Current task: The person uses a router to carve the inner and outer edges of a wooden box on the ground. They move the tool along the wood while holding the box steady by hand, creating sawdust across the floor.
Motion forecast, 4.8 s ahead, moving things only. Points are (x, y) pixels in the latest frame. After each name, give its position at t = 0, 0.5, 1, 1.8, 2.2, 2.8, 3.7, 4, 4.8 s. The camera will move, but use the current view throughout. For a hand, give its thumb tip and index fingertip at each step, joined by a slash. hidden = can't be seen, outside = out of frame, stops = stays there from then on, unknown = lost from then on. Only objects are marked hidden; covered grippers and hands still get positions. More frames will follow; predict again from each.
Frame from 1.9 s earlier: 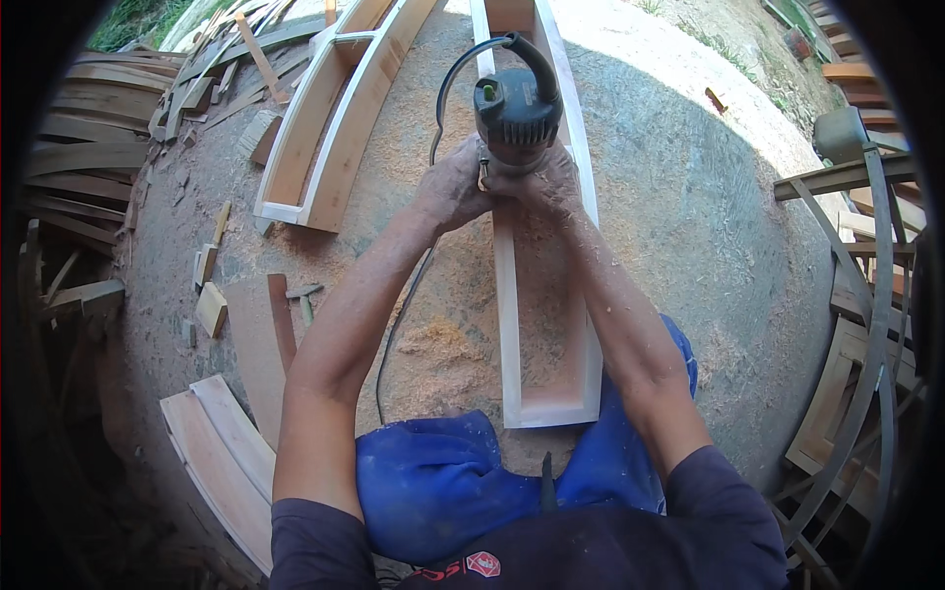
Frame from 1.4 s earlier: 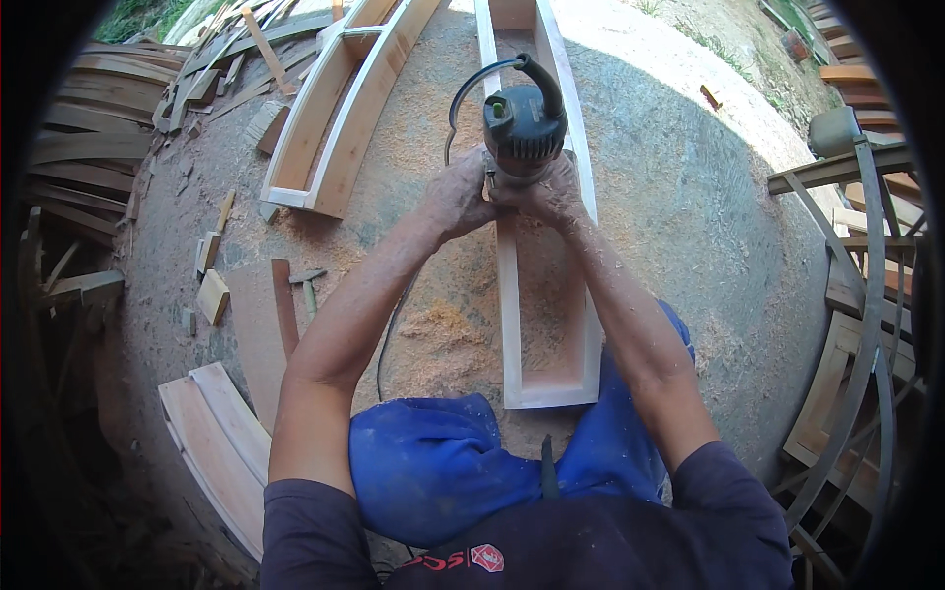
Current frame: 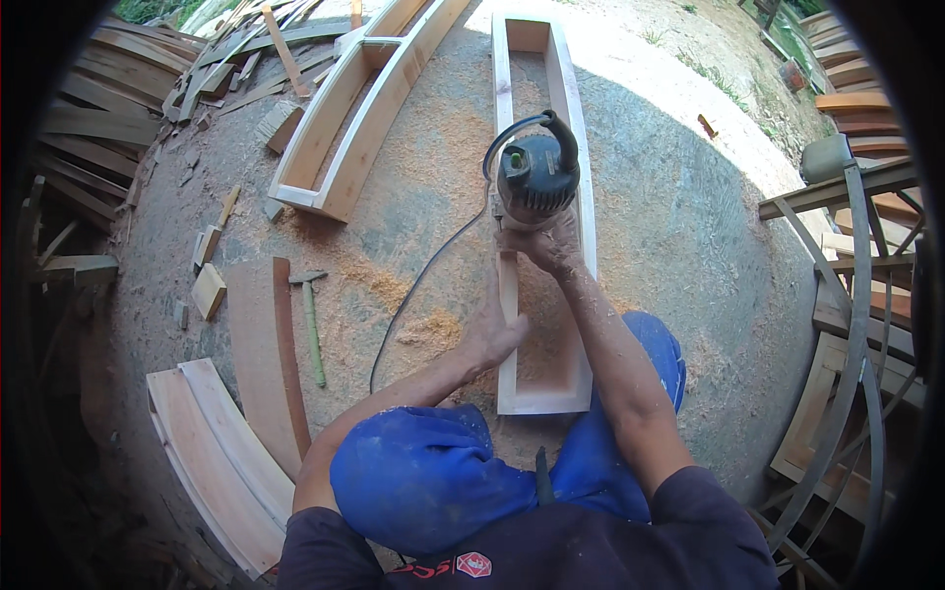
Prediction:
dark corded trim router: (536, 180) (535, 145) (530, 124) (525, 123) (557, 126) (584, 130) (614, 137) stops
long wooden box frame with divider: (540, 199) (543, 191) (539, 183) (542, 174) (544, 179) (543, 178) (548, 173) stops
left hand: (520, 318)/(484, 262) (524, 321)/(484, 269) (523, 321)/(484, 266) (520, 277)/(487, 228) (521, 278)/(489, 228) (521, 276)/(490, 229) (523, 275)/(496, 229) (523, 274)/(499, 228) (522, 291)/(491, 241)
right hand: (498, 233)/(518, 182) (495, 198)/(509, 164) (497, 180)/(512, 135) (494, 172)/(516, 138) (514, 172)/(538, 142) (538, 172)/(563, 139) (558, 172)/(588, 143) (561, 171)/(588, 142) (559, 173)/(582, 148)

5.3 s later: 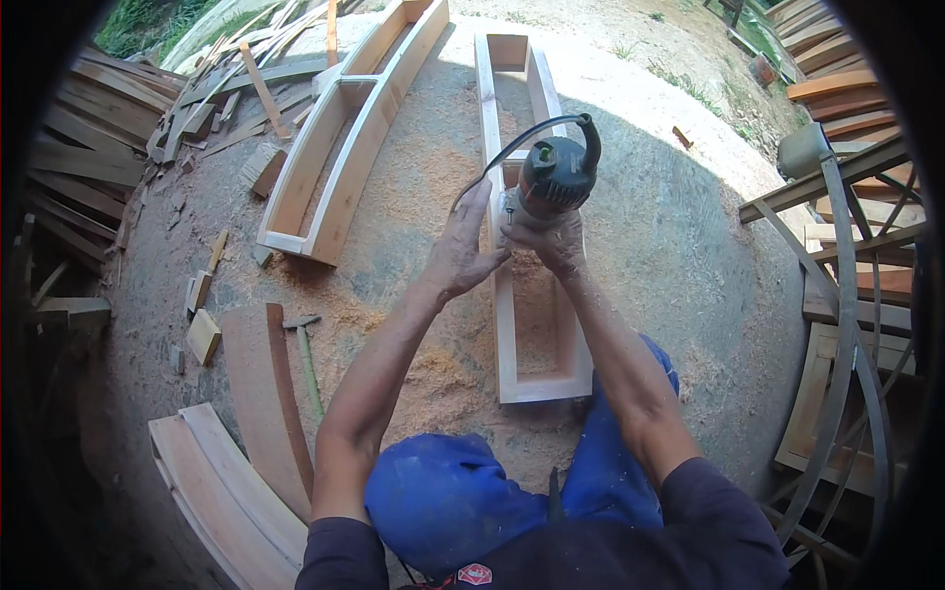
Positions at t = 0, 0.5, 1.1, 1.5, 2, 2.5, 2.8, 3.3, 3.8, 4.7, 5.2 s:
dark corded trim router: (554, 183) (520, 191) (525, 232) (516, 297) (520, 369) (530, 366) (529, 344) (533, 300) (527, 255) (517, 200) (507, 175)
long wooden box frame with divider: (529, 180) (529, 180) (529, 180) (529, 180) (529, 180) (527, 175) (518, 175) (526, 170) (523, 164) stops
left hand: (504, 252)/(483, 184) (507, 257)/(508, 205) (504, 300)/(509, 251) (504, 348)/(505, 295) (503, 400)/(499, 344) (516, 404)/(484, 345) (515, 392)/(476, 341) (517, 385)/(478, 340) stops
right hand: (502, 227)/(518, 191) (485, 243)/(504, 185) (486, 284)/(502, 228) (491, 337)/(505, 270) (491, 400)/(502, 354) (494, 390)/(503, 345) (492, 374)/(505, 327) (496, 338)/(508, 296) (491, 303)/(502, 263) (482, 255)/(496, 223) (479, 236)/(499, 184)

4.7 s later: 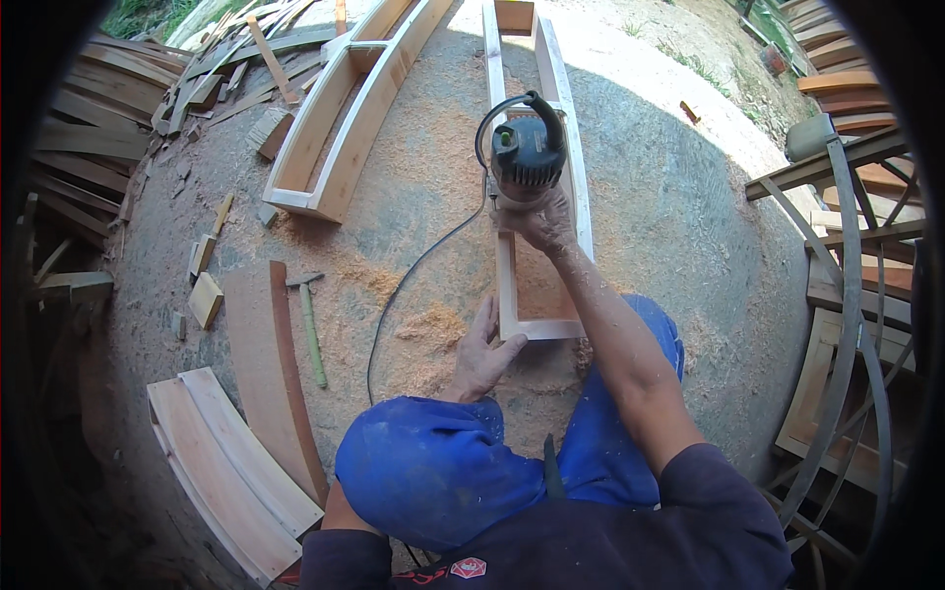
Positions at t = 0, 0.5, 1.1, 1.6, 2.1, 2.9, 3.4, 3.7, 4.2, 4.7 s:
dark corded trim router: (527, 159) (517, 135) (518, 90) (620, 174) (623, 174) (593, 97) (534, 91) (535, 91) (543, 91) (521, 83)
long wooden box frame with divider: (532, 124) (533, 121) (534, 118) (528, 125) (527, 228) (529, 327) stops
right hand: (491, 212)/(505, 180) (489, 192)/(509, 143) (492, 134)/(518, 97) (618, 156)/(606, 131) (584, 166)/(602, 137) (539, 132)/(558, 103) (497, 126)/(520, 89) (500, 127)/(521, 91) (507, 128)/(526, 91) (490, 120)/(511, 81)

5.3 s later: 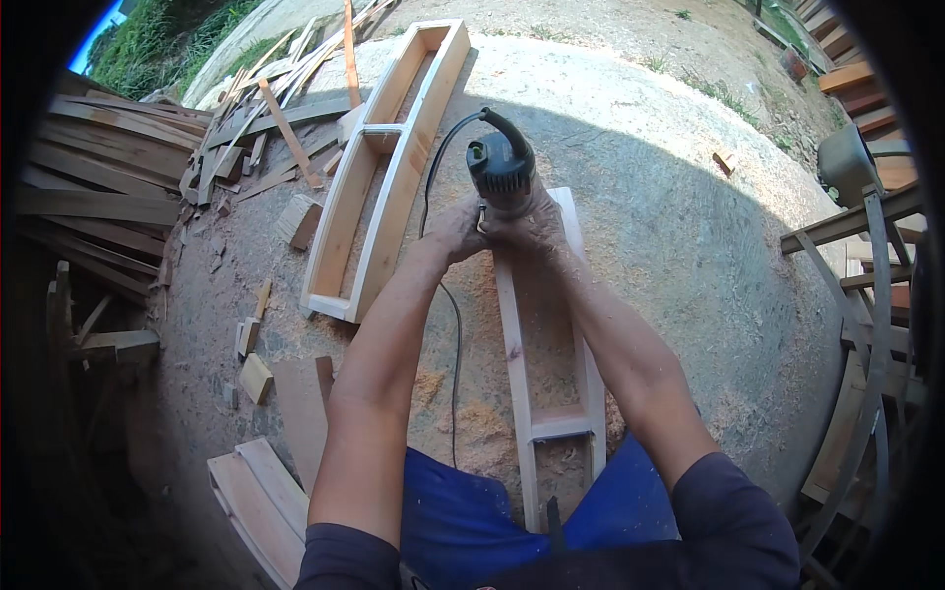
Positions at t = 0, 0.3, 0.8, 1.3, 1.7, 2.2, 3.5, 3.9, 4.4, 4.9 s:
dark corded trim router: (502, 173) (490, 184) (495, 227) (505, 330) (509, 383) (518, 417) (512, 403) (510, 374) (509, 338) (501, 307)
left hand: (502, 240)/(497, 209) (497, 252)/(489, 207) (502, 294)/(493, 250) (516, 372)/(514, 329) (526, 415)/(520, 378) (534, 435)/(522, 409) (527, 425)/(518, 393) (523, 407)/(519, 366) (524, 379)/(515, 338) (518, 355)/(511, 312)
right hand: (480, 218)/(500, 174) (477, 231)/(484, 183) (484, 279)/(499, 226) (498, 363)/(499, 311) (506, 411)/(504, 369) (521, 439)/(516, 406) (518, 418)/(516, 380) (505, 402)/(503, 362) (497, 372)/(502, 317) (490, 345)/(497, 288)

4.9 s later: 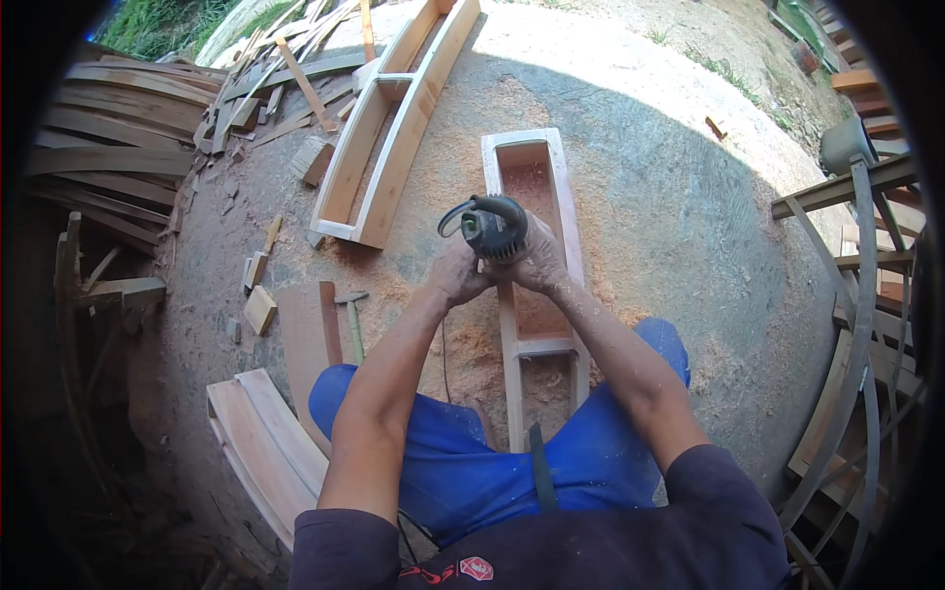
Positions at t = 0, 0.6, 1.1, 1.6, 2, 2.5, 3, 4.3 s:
dark corded trim router: (495, 232) (495, 189) (492, 152) (496, 127) (496, 116) (493, 115) (504, 109) (567, 109)
left hand: (509, 278)/(504, 239) (508, 244)/(502, 204) (498, 213)/(491, 176) (494, 189)/(484, 166) (492, 179)/(484, 153) (518, 222)/(477, 198) (518, 231)/(491, 205) (519, 230)/(493, 208)
right hand: (483, 265)/(491, 212) (479, 226)/(492, 180) (478, 196)/(494, 152) (478, 174)/(493, 133) (475, 156)/(487, 120) (481, 161)/(497, 127) (481, 155)/(502, 128) (530, 147)/(550, 120)

